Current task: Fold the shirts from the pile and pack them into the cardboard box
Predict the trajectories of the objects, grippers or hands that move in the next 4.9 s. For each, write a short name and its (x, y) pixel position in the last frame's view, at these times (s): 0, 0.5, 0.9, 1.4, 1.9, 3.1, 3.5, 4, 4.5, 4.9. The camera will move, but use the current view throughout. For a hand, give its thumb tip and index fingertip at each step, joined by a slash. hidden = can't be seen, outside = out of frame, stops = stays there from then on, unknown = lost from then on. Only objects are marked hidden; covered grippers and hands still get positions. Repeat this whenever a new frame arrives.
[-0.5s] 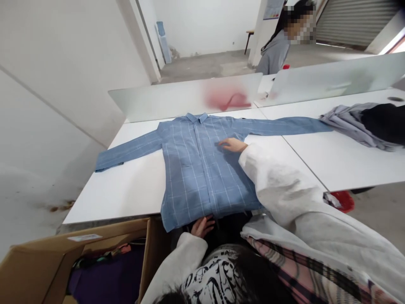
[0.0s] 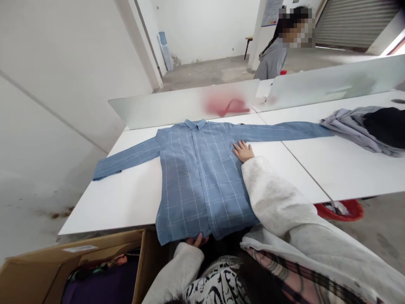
right hand: (233, 150)/(233, 144) (237, 148)/(235, 144) (289, 142)/(293, 136) (299, 136)/(301, 136) (303, 112)/(310, 104) (232, 147)/(230, 141) stops

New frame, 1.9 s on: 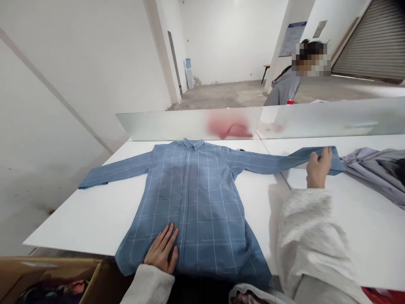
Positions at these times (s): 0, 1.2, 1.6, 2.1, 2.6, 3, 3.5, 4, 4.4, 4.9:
left hand: (172, 246)/(177, 228) (142, 227)/(148, 213) (120, 193)/(119, 188) (104, 174)/(101, 174) unknown
right hand: (310, 149)/(320, 140) (227, 175)/(226, 167) (228, 175)/(227, 168) (230, 176)/(229, 169) (230, 175)/(229, 169) (229, 175)/(228, 168) (229, 174)/(229, 168) (174, 186)/(170, 180) (175, 186)/(172, 176) (174, 184)/(175, 175)

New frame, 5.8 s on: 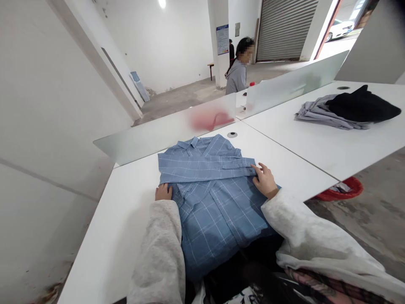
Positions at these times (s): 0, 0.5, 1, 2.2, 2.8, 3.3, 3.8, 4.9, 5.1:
blue checked shirt: (210, 191) (210, 191) (211, 190) (210, 191) (208, 192) (213, 192) (217, 191) stops
left hand: (171, 186)/(170, 184) (175, 184)/(173, 185) (166, 183)/(166, 182) (174, 201)/(167, 204) (173, 201)/(168, 206) unknown
right hand: (255, 175)/(251, 165) (253, 173)/(247, 170) (250, 184)/(246, 185) (244, 180)/(241, 174) (243, 179)/(240, 170) (279, 184)/(274, 174) (279, 186)/(280, 188) (301, 218)/(298, 205) (303, 213)/(304, 201)

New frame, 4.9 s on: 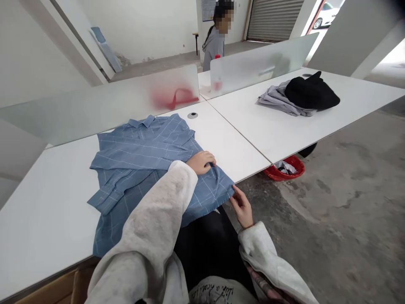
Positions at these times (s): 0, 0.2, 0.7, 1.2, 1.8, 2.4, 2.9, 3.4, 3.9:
left hand: (207, 167)/(215, 169) (207, 169)/(211, 170) (207, 165)/(207, 165) (209, 164)/(214, 165) (209, 159)/(211, 162) (212, 164)/(212, 162) (206, 162)/(204, 153) (201, 180)/(196, 163) (112, 249)/(113, 241)
right hand: (231, 199)/(232, 187) (234, 194)/(238, 184) (236, 199)/(240, 200) (233, 198)/(235, 194) (224, 200)/(231, 193) (239, 202)/(235, 193) (242, 209)/(236, 199) (202, 184)/(199, 172) (205, 176)/(207, 164)

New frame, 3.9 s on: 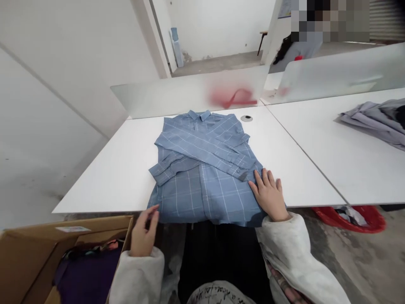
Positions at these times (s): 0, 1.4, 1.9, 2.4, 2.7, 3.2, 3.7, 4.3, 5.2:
blue checked shirt: (202, 165) (203, 170) (207, 197) (198, 200) (197, 155) (200, 160) (202, 159) (195, 161) (207, 162)
left hand: (160, 213)/(159, 206) (167, 226)/(165, 226) unknown
right hand: (250, 183)/(255, 171) (268, 221)/(264, 210) (324, 289)/(324, 288) (300, 163)/(291, 161) (230, 130)/(231, 121) (223, 146)/(225, 139) (232, 141)/(235, 135) (190, 150)/(185, 145) (180, 138)/(177, 138)

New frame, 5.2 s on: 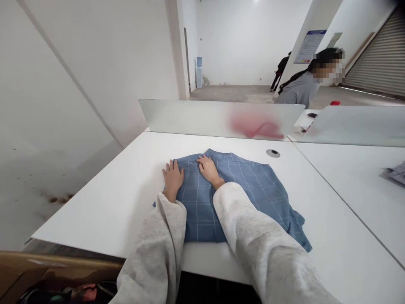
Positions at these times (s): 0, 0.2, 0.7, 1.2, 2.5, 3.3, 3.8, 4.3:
blue checked shirt: (227, 198) (227, 199) (227, 198) (228, 198) (227, 198) (217, 192) (225, 195) (220, 195)
left hand: (182, 169)/(178, 161) (178, 169)/(178, 163) (177, 163)/(181, 157) (175, 162)/(180, 156) (202, 177)/(201, 169) (195, 170)/(185, 162) (194, 171)/(184, 162) (221, 230)/(219, 209)
right hand: (200, 164)/(196, 161) (201, 165)/(195, 166) (195, 171)/(191, 166) (201, 165)/(196, 160) (201, 165)/(194, 160) (229, 169)/(225, 164) (284, 239)/(280, 215) (300, 237)/(295, 224)

